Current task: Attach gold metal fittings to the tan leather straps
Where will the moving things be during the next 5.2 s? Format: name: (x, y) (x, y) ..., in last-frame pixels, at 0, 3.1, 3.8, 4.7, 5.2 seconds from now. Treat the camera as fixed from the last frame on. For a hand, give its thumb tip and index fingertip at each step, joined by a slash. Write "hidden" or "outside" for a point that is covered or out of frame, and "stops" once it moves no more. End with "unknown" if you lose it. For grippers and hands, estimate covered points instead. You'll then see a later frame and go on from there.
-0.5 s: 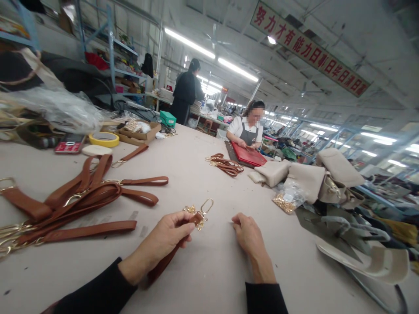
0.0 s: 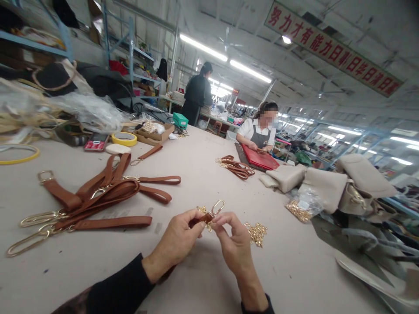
tan leather loop strap with gold clasp: hidden (88, 188) (198, 234) (211, 233) (213, 232)
left hand: (207, 222)/(209, 224) (113, 171)/(128, 168) (217, 219)/(221, 216) (217, 239)/(227, 227) (216, 237)/(222, 228)
right hand: (218, 223)/(218, 228) (221, 266)/(215, 252) (227, 231)/(224, 231) (223, 235)/(221, 234) (223, 236)/(227, 237)

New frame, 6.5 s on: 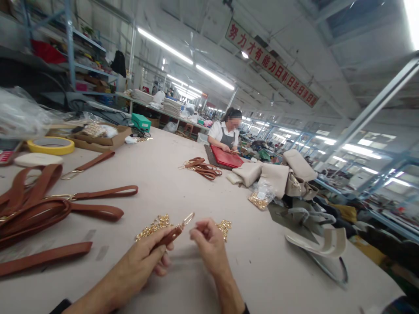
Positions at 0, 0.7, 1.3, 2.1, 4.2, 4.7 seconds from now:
tan leather loop strap with gold clasp: (167, 240) (142, 269) (152, 247) (160, 244) hidden outside
left hand: (170, 245)/(179, 231) (172, 238)/(175, 239) (169, 236)/(169, 240) (172, 241)/(176, 244) (4, 222)/outside unknown
right hand: (194, 231)/(198, 228) (214, 224)/(209, 222) (209, 226)/(206, 226) (178, 243)/(172, 255) unknown

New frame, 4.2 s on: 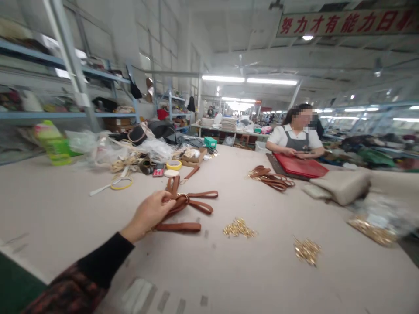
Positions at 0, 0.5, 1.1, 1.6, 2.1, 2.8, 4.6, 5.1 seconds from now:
tan leather loop strap with gold clasp: hidden hidden (167, 206) (203, 178) (224, 194) (233, 205) (254, 222) (254, 219)

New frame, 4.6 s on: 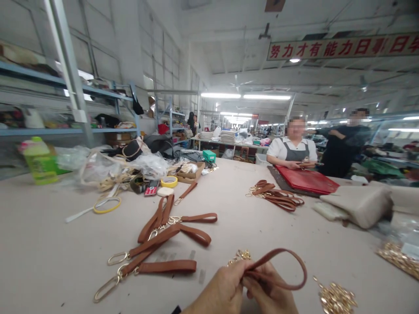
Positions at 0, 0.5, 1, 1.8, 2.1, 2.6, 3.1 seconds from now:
tan leather loop strap with gold clasp: (268, 269) (268, 263) (269, 266) (250, 248) (246, 242) (250, 252) (248, 242)
left hand: (246, 288)/(268, 272) (252, 288)/(262, 260) (262, 295)/(260, 302) (242, 265)/(240, 266) (243, 266)/(239, 264) (245, 265)/(242, 270) (244, 262)/(245, 266)
right hand: (243, 272)/(242, 269) (245, 268)/(248, 267) (260, 279)/(257, 265) (322, 272)/(312, 258) (324, 273)/(308, 264) (320, 277)/(309, 270) (265, 265)/(269, 269)

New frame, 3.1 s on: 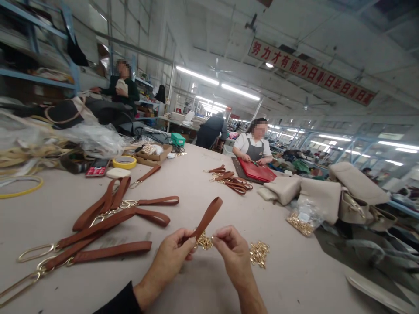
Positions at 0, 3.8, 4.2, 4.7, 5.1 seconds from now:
tan leather loop strap with gold clasp: (205, 221) outside hidden hidden hidden
tan leather loop strap with gold clasp: (98, 228) (98, 228) (125, 233) (175, 243) (202, 251)
right hand: (217, 237)/(219, 240) outside unknown

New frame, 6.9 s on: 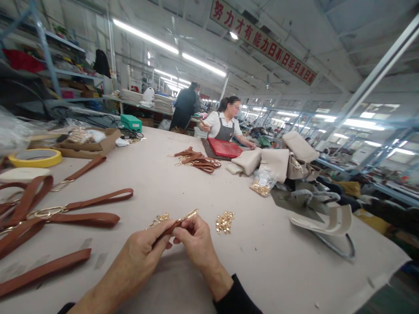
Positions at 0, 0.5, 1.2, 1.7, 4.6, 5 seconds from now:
tan leather loop strap with gold clasp: (170, 229) (163, 235) (153, 244) (157, 236) hidden hidden
tan leather loop strap with gold clasp: (20, 237) (20, 237) (20, 237) (20, 237) outside (96, 269)
right hand: (173, 230)/(183, 228) (223, 214)/(220, 208) (200, 217)/(200, 220) (175, 234)/(171, 243) outside/(259, 295) (176, 247)/(170, 241)

